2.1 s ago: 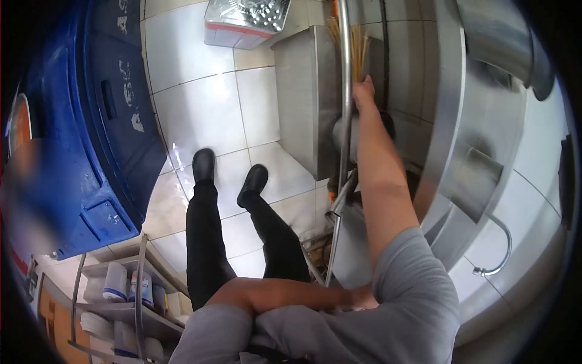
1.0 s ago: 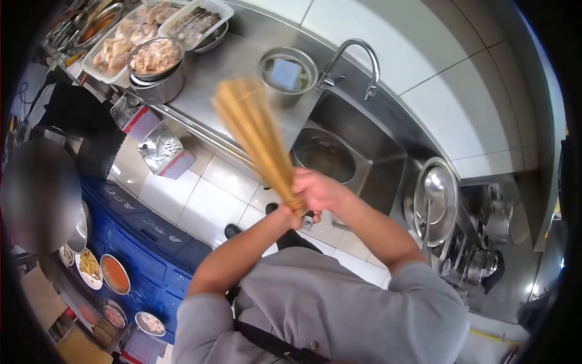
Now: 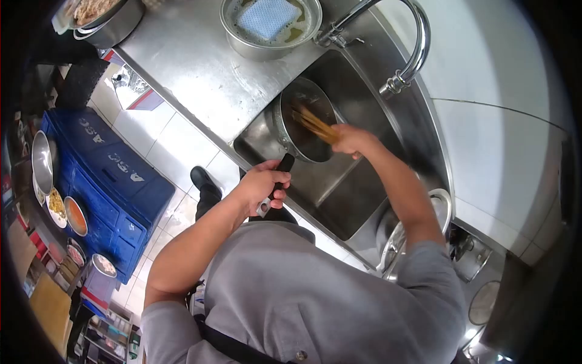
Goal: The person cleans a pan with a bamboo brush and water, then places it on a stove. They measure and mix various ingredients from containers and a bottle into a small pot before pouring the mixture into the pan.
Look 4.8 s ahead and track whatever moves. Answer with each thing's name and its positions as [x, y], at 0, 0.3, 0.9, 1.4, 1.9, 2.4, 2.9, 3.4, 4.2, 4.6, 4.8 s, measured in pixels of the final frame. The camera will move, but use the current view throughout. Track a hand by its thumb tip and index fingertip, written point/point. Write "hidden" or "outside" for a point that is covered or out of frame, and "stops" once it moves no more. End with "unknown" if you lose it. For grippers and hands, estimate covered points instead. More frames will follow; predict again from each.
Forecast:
bamboo brush: [318, 126] [316, 129] [322, 123] [324, 141] [334, 133] [332, 126] [330, 154] [326, 131] [319, 117] [315, 127] [316, 133]
right hand: [341, 151]/[333, 136] [339, 152]/[332, 139] [346, 152]/[341, 138] [348, 157]/[342, 145] [361, 150]/[357, 142] [357, 142]/[357, 134] [341, 162]/[341, 166] [329, 144]/[328, 147] [328, 152]/[332, 127] [331, 157]/[327, 128] [335, 157]/[328, 129]

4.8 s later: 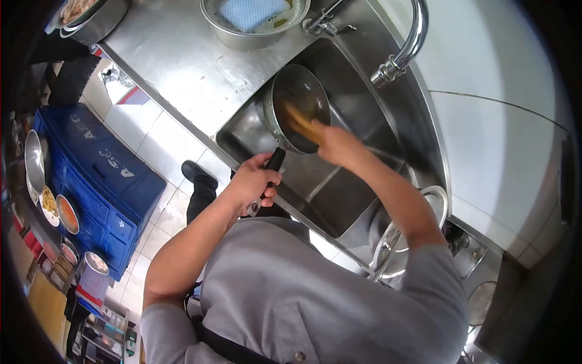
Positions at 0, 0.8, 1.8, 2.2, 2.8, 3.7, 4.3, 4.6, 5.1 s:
bamboo brush: [305, 126] [306, 132] [307, 135] [317, 148] [331, 146] [313, 142] [311, 109] [308, 116] [330, 118]
right hand: [325, 151]/[318, 122] [333, 158]/[321, 132] [336, 159]/[321, 139] [343, 163]/[333, 149] [358, 153]/[350, 140] [330, 166]/[323, 145] [329, 145]/[324, 128] [329, 143]/[322, 118] [344, 145]/[346, 128]

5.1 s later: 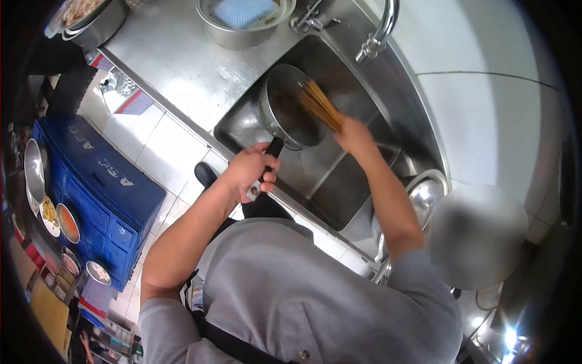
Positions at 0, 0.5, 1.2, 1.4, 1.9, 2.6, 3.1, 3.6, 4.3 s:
bamboo brush: [323, 107] [310, 178] stops
frying pan with black handle: [292, 108] [293, 114] [306, 119] [301, 120] [295, 116] [293, 112] [299, 119] [289, 114] [285, 114]
faucet lever handle: [331, 23] [334, 23] [314, 36] stops
left hand: [276, 165]/[274, 146] [250, 197]/[247, 184] [248, 205]/[242, 197] [248, 208]/[242, 199] [251, 206]/[243, 198] [251, 206]/[249, 197] [246, 205]/[240, 197] [252, 205]/[247, 196] [250, 202]/[246, 195]
right hand: [339, 136]/[340, 119] [340, 34]/[351, 36] [278, 101]/[281, 95] [278, 93]/[281, 90] [283, 95]/[285, 89] [298, 149]/[296, 144] [281, 94]/[285, 87] [292, 142]/[293, 141] [302, 136]/[305, 126]

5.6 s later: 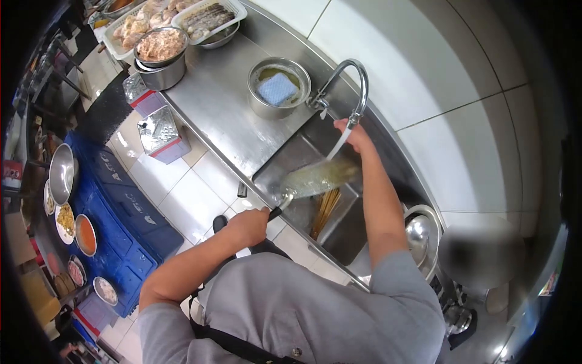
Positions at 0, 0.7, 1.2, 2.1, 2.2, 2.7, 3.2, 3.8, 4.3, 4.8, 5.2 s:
frying pan with black handle: [317, 178] [331, 204] [337, 203] [282, 178] [260, 166] [222, 138] [238, 148] [230, 176] stops
steel ladle with wooden handle: [416, 248] [416, 248] [394, 265] [342, 246] [322, 232] [300, 223] [320, 228] [319, 226] [324, 224] [322, 221] [321, 220]
left hand: [259, 227]/[260, 217] [255, 219]/[257, 216] [254, 217]/[258, 209] [193, 248]/[190, 240] [184, 250]/[180, 242] [173, 238]/[167, 234] [184, 244]/[179, 239] [180, 250]/[177, 247] [176, 243]/[172, 245] stops
right hand: [337, 123]/[336, 127] [387, 156]/[385, 155] [382, 306]/[384, 309] [331, 307]/[334, 296] [319, 287]/[320, 276] [296, 267]/[295, 261] [314, 273]/[317, 270] [313, 273]/[311, 272] [314, 271]/[312, 267] [311, 267]/[310, 263] [310, 266]/[309, 263]

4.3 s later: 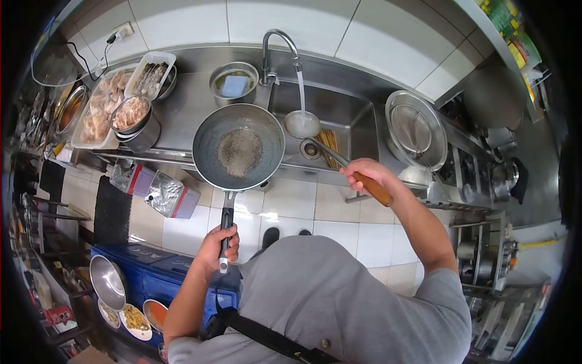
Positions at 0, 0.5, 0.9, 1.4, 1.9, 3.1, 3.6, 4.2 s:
steel ladle with wooden handle: [336, 156] [332, 155] [332, 155] [332, 157] [345, 150] [317, 151] [327, 162] [327, 160]
right hand: [347, 173]/[344, 173] [342, 171]/[340, 171] [341, 172]/[339, 172] [342, 174]/[345, 175] [365, 180]/[366, 180] [348, 205]/[351, 193] [339, 184]/[337, 185] [333, 175]/[333, 177]

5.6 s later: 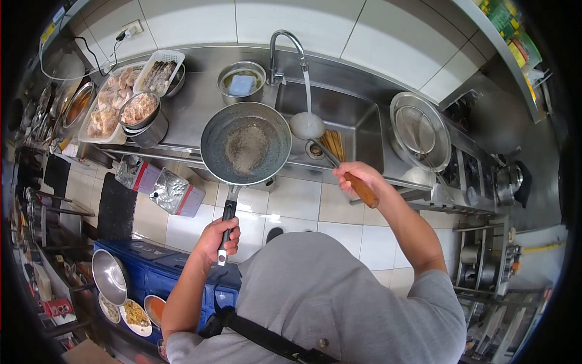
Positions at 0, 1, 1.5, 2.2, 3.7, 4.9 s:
steel ladle with wooden handle: [332, 157] [352, 130] [351, 124] [324, 137] [344, 129] [345, 119]
right hand: [338, 171]/[337, 173] [368, 148]/[365, 150] [364, 138]/[361, 142] [351, 172]/[345, 170] [358, 143]/[355, 146] [357, 128]/[353, 134]

